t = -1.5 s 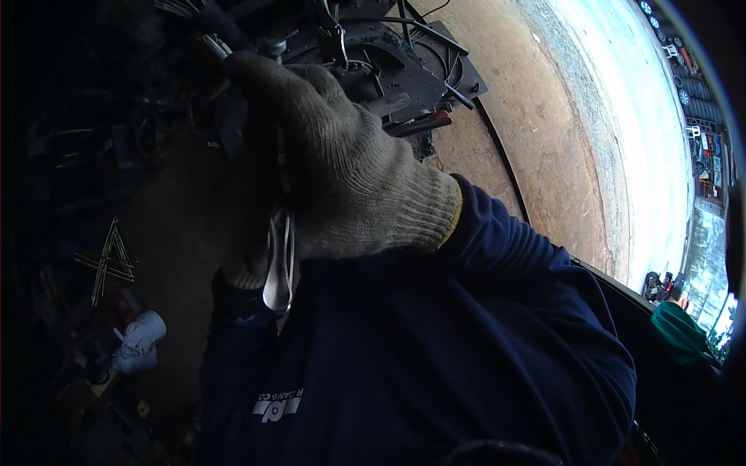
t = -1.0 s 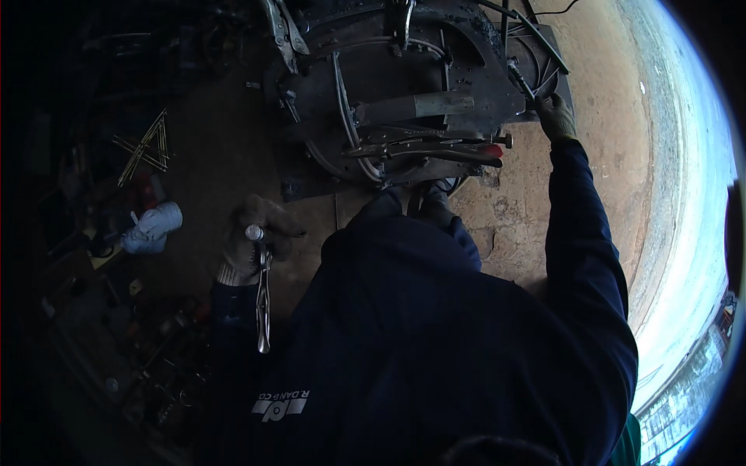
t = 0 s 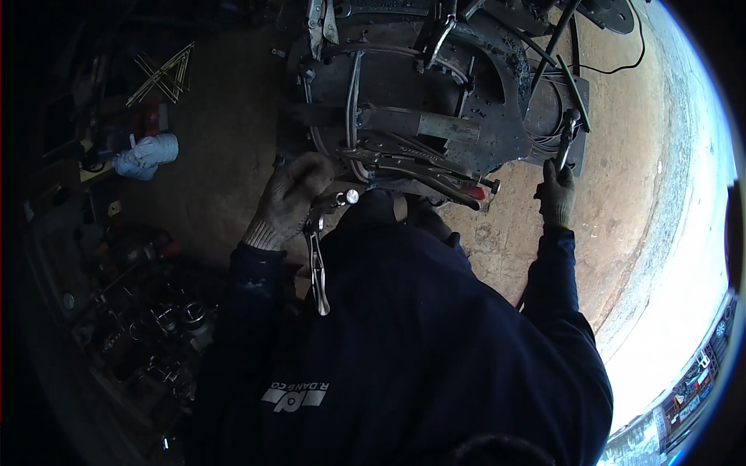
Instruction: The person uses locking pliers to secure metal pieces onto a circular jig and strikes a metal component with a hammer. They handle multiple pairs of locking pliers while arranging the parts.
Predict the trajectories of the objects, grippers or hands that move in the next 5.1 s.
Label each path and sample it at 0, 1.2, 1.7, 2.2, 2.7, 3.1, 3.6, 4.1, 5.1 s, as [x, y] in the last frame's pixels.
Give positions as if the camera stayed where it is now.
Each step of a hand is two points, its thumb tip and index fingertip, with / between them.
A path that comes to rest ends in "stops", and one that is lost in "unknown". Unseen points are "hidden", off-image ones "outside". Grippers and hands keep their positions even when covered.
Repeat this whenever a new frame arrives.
ball-peen hammer: [565, 142] [482, 90] [460, 69] [439, 71] [448, 63] [481, 77] [565, 29] [596, 116] [554, 121]
dark steel locking pliers: [316, 254] [397, 234] [406, 230] [404, 230] [406, 230] [405, 229] [392, 236] [322, 252] [249, 200]
left hand: [325, 171]/[336, 166] [381, 148]/[387, 144] [394, 166]/[391, 136] [382, 144]/[384, 138] [395, 148]/[391, 129] [391, 171]/[395, 137] [378, 144]/[385, 141] [305, 161]/[321, 158] [266, 208]/[272, 196]
right hand: [546, 161]/[548, 165] [476, 116]/[466, 81] [476, 96]/[474, 61] [460, 111]/[459, 75] [479, 101]/[481, 75] [472, 110]/[465, 75] [553, 93]/[538, 65] [582, 159]/[571, 144] [550, 147]/[554, 143]

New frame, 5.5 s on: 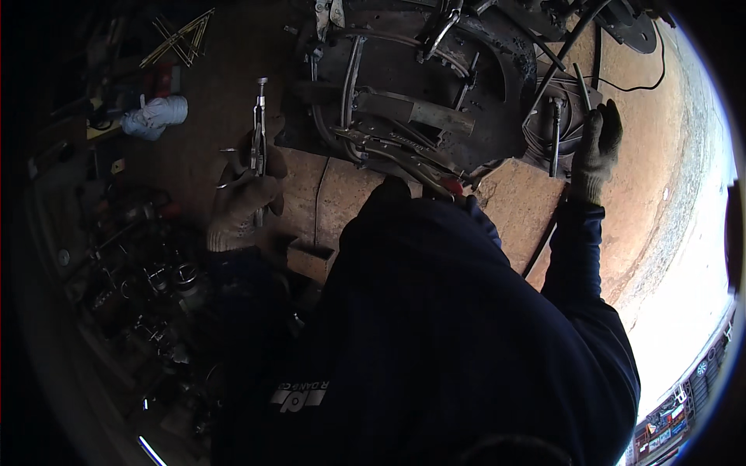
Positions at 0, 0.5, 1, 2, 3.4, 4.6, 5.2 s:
dark steel locking pliers: [259, 142] [419, 106] [438, 82] hidden [446, 63] [465, 63] [474, 61]
left hand: [276, 181]/[283, 144] [371, 115]/[406, 67] [352, 39]/[368, 13] [424, 88]/[422, 61] [436, 88]/[471, 69] [438, 95]/[464, 87] [437, 84]/[477, 73]
right hand: [595, 112]/[605, 103] [412, 193]/[378, 61] [515, 132]/[505, 103] [371, 55]/[397, 41] [485, 34]/[562, 34] [509, 60]/[517, 80] [523, 71]/[527, 61]

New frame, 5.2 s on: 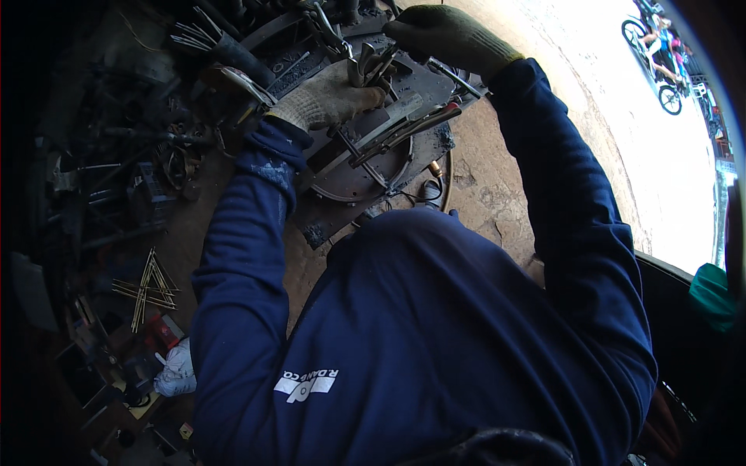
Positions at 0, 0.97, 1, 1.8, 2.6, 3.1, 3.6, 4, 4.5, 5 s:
dark steel locking pliers: [377, 64] [361, 99] [358, 99] [359, 102] [362, 101] [363, 95] [375, 95] [383, 85] [372, 65] [366, 75]
left hand: [373, 99]/[382, 75] [336, 99]/[328, 93] [317, 105]/[311, 105] [332, 105]/[335, 123] [328, 106]/[333, 119] [329, 106]/[332, 117] [325, 104]/[333, 119] [381, 116]/[361, 100] [364, 79]/[352, 74] [368, 92]/[360, 87]
right hand: [403, 36]/[397, 34] [345, 42]/[406, 9] [343, 43]/[404, 9] [349, 38]/[429, 13] [364, 38]/[439, 27] [370, 21]/[424, 21] [395, 32]/[430, 31] [409, 21]/[410, 31] [393, 22]/[400, 13] [350, 45]/[421, 32]

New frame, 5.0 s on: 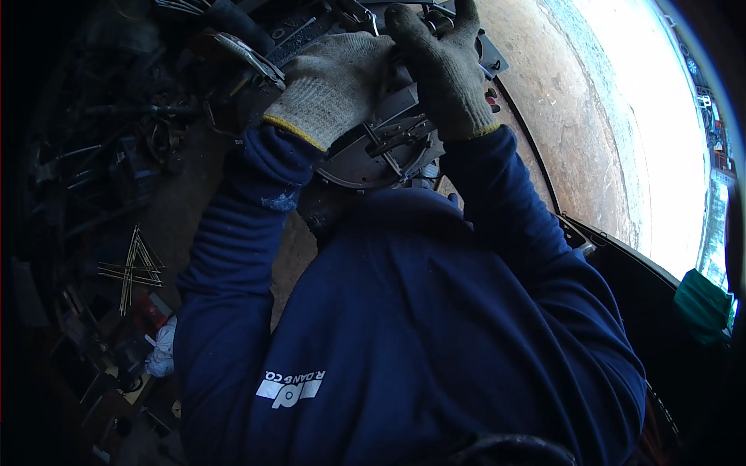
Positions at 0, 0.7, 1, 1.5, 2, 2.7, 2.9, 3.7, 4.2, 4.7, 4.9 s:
dark steel locking pliers: [392, 50] [380, 65] [385, 62] [385, 63] [396, 59] [391, 60] [387, 60] [366, 59] [386, 66] stops
left hand: [391, 70]/[380, 63] [338, 120]/[328, 116] [359, 110]/[343, 112] [365, 115]/[345, 103] [325, 149]/[305, 133] [306, 126]/[299, 119] [307, 127]/[300, 119] [318, 130]/[300, 116] [302, 140]/[279, 125] [300, 123]/[296, 106] [298, 123]/[296, 108]
right hand: [384, 16]/[457, 11] [418, 8]/[448, 1] [417, 7]/[417, 3] outside/[436, 3] [463, 8]/outside [510, 26]/[512, 17] [504, 24]/[504, 16] [490, 20]/[493, 5] [520, 26]/[523, 13] [529, 37]/[531, 19] [540, 49]/[542, 30]

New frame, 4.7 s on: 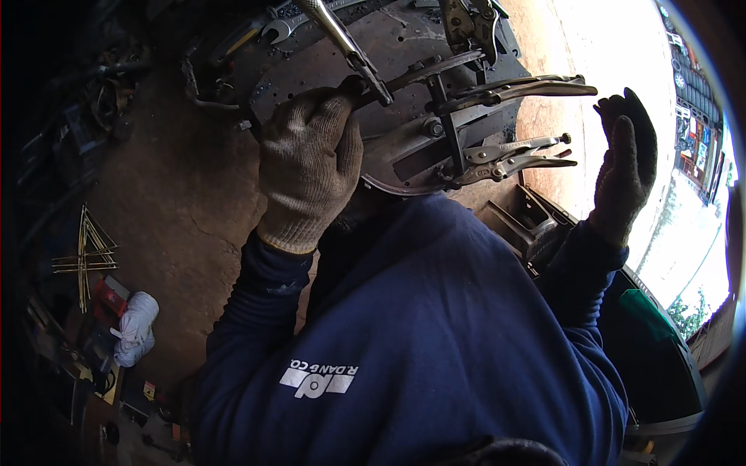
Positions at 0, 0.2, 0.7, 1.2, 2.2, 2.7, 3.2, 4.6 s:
left hand: [355, 115]/[356, 91] [350, 113]/[352, 92] [341, 109]/[344, 83] [377, 145]/[375, 126] [431, 151]/[428, 134] [425, 149]/[425, 123] [415, 149]/[418, 131] [435, 180]/[445, 161]
right hand: [626, 119]/[626, 94] [629, 134]/[630, 107] [623, 171]/[626, 148] [607, 188]/[612, 169] [592, 177]/[596, 155] [586, 180]/[591, 156] [580, 164]/[586, 142] [477, 201]/[505, 168]

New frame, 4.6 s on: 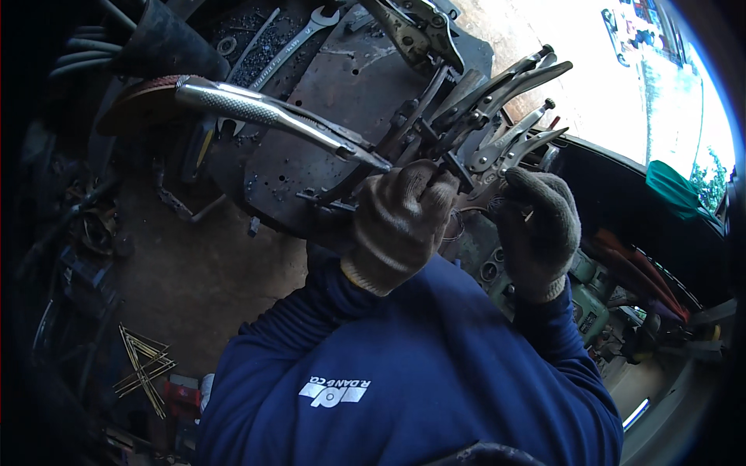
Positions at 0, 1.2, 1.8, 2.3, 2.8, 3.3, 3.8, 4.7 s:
shiny locking pliers with knurled handle: [286, 119] [286, 119] [319, 132] [344, 143] [348, 129] [372, 129] [354, 100] [357, 85]
left hand: [446, 197]/[449, 180] [346, 198]/[345, 163] [323, 102]/[286, 86] [306, 99]/[272, 81] [292, 77]/[265, 52] [356, 150]/[363, 142] [349, 138]/[352, 135] [362, 144]/[373, 149]
right hand: [492, 207]/[508, 174] [507, 201]/[522, 169] [174, 136]/[228, 66] [225, 72]/[241, 39] [323, 0]/outside [328, 38]/[295, 24] [305, 62]/[280, 54] [301, 63]/[275, 50]

